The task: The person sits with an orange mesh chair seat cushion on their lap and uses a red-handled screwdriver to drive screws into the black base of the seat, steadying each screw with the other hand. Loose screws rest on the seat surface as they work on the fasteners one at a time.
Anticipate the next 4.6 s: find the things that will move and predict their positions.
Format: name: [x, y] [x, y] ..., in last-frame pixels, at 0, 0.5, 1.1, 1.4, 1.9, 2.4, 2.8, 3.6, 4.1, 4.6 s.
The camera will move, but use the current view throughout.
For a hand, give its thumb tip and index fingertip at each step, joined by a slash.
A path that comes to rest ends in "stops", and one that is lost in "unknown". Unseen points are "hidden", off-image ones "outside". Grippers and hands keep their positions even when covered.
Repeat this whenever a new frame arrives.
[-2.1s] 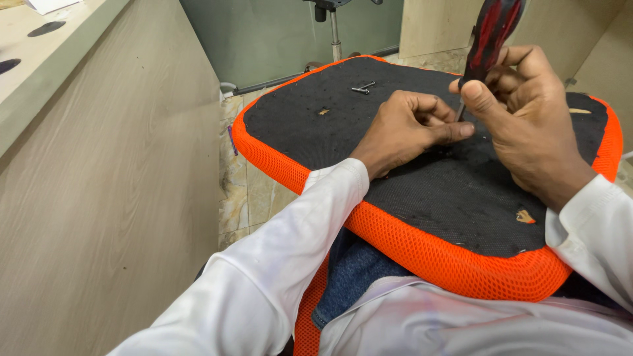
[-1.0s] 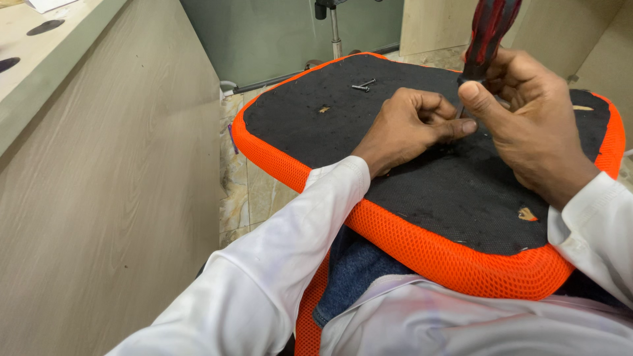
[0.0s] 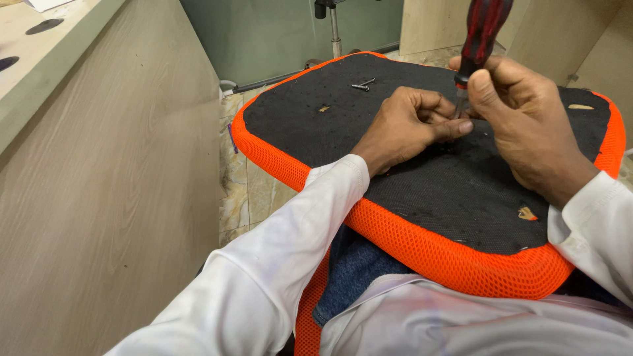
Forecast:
left hand: [470, 129]/[464, 123] [468, 124]/[470, 118] [469, 121]/[469, 116] [470, 133]/[450, 133] [468, 120]/[466, 116] [467, 118]/[472, 110] [467, 130]/[455, 127] [469, 128]/[469, 121] [470, 127]/[456, 131] [469, 129]/[461, 128]
right hand: [473, 77]/[452, 66] [481, 73]/[456, 68] [481, 77]/[461, 67] [465, 90]/[467, 61] [468, 80]/[451, 65] [474, 76]/[459, 60] [466, 80]/[476, 60] [475, 83]/[458, 70] [471, 84]/[483, 60] [462, 89]/[455, 69]

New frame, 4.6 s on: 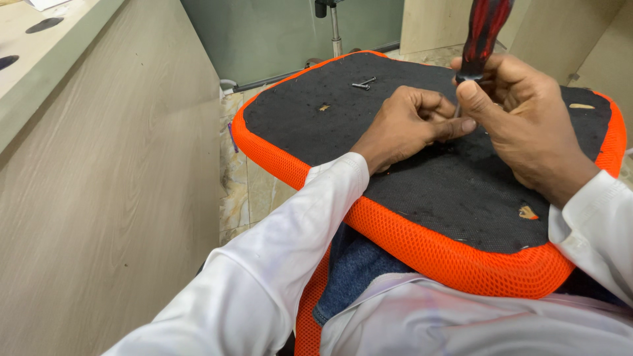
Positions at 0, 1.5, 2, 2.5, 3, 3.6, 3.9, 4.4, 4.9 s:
red and black handled screwdriver: [476, 54] [488, 54] [490, 56] [481, 59] [494, 58] [489, 57] [484, 56] stops
left hand: [468, 128]/[460, 128] [471, 117]/[478, 108] [473, 120]/[472, 108] [471, 128]/[460, 123] [469, 130]/[460, 124] [471, 129]/[464, 122] [467, 120]/[466, 111] [469, 124]/[467, 109] [471, 125]/[473, 108]
right hand: [461, 89]/[454, 68] [485, 71]/[464, 65] [480, 73]/[486, 53] [469, 74]/[482, 52] [468, 84]/[477, 55] [474, 83]/[495, 57] [492, 68]/[468, 62] [486, 73]/[481, 56] [476, 76]/[482, 57]

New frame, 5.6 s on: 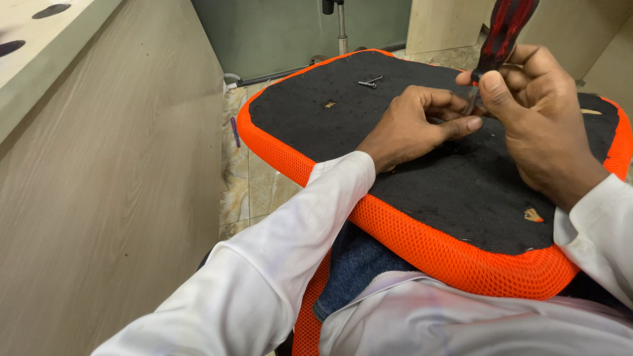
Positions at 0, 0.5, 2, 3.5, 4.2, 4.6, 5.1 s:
left hand: [478, 128]/[475, 114] [476, 125]/[474, 113] [476, 130]/[468, 118] [476, 132]/[463, 122] [477, 131]/[468, 120] [475, 125]/[473, 118] [480, 120]/[482, 110]
right hand: [487, 76]/[487, 57] [495, 68]/[474, 67] [477, 79]/[506, 43] [475, 84]/[477, 66] [482, 79]/[498, 53] [484, 78]/[471, 56] [497, 69]/[477, 60]

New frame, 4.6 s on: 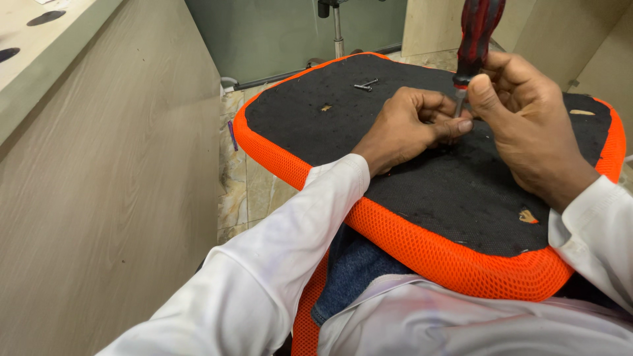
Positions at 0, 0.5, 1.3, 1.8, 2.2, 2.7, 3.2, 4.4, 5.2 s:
red and black handled screwdriver: [472, 56] [479, 57] [480, 58] [473, 57] [477, 57] [482, 57] [479, 59] [487, 57] [479, 58]
left hand: [468, 128]/[466, 120] [473, 123]/[474, 113] [470, 129]/[461, 121] [473, 127]/[468, 118] [473, 126]/[471, 118] [472, 127]/[463, 121] [473, 130]/[454, 127] [474, 133]/[462, 125] [473, 122]/[473, 112]
right hand: [475, 81]/[462, 60] [488, 72]/[468, 64] [470, 83]/[463, 59] [483, 80]/[458, 70] [482, 74]/[465, 58] [489, 72]/[480, 56] [475, 86]/[488, 60] [469, 85]/[493, 52] [487, 79]/[478, 60]

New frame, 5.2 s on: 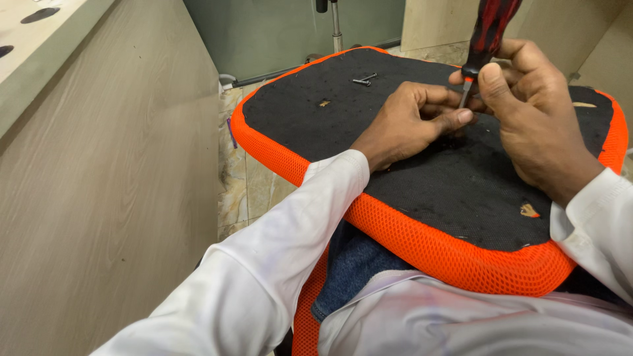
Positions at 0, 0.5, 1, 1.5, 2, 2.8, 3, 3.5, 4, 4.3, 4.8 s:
left hand: [473, 116]/[473, 107] [476, 123]/[464, 119] [473, 130]/[449, 129] [471, 127]/[453, 124] [473, 120]/[466, 114] [473, 125]/[458, 117] [472, 123]/[460, 118] [470, 129]/[459, 119] [471, 123]/[462, 117] [475, 120]/[472, 107] [475, 122]/[464, 116]
right hand: [488, 72]/[478, 53] [475, 75]/[488, 47] [473, 79]/[492, 47] [473, 81]/[470, 46] [482, 71]/[456, 67] [468, 81]/[473, 40] [476, 76]/[488, 49] [471, 80]/[493, 44] [470, 83]/[458, 53] [477, 74]/[478, 48] [481, 74]/[489, 48]

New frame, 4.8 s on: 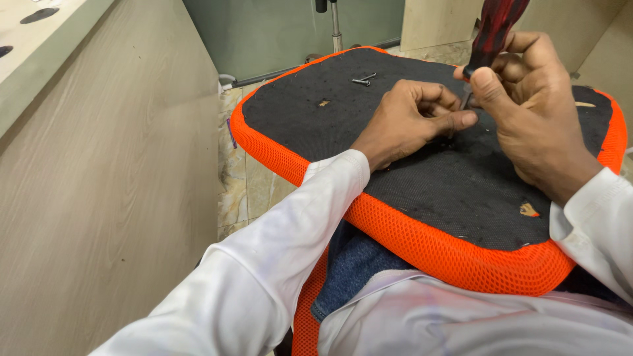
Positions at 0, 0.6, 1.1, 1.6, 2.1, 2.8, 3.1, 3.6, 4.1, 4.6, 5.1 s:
red and black handled screwdriver: [484, 51] [490, 50] [489, 49] [471, 48] [473, 50] [475, 51] [485, 49] [482, 49] stops
left hand: [474, 121]/[463, 116] [474, 123]/[463, 118] [473, 128]/[456, 123] [472, 120]/[464, 115] [469, 118]/[466, 109] [474, 121]/[463, 114] [472, 116]/[470, 104] [470, 123]/[459, 117] [471, 124]/[461, 117] [470, 123]/[466, 113] [471, 117]/[470, 107]
right hand: [480, 73]/[489, 47] [472, 79]/[500, 43] [466, 80]/[497, 39] [465, 83]/[484, 30] [473, 75]/[469, 35] [464, 84]/[481, 35] [481, 69]/[485, 37] [472, 74]/[486, 41] [466, 75]/[487, 33] [467, 80]/[477, 36] [484, 65]/[467, 40]

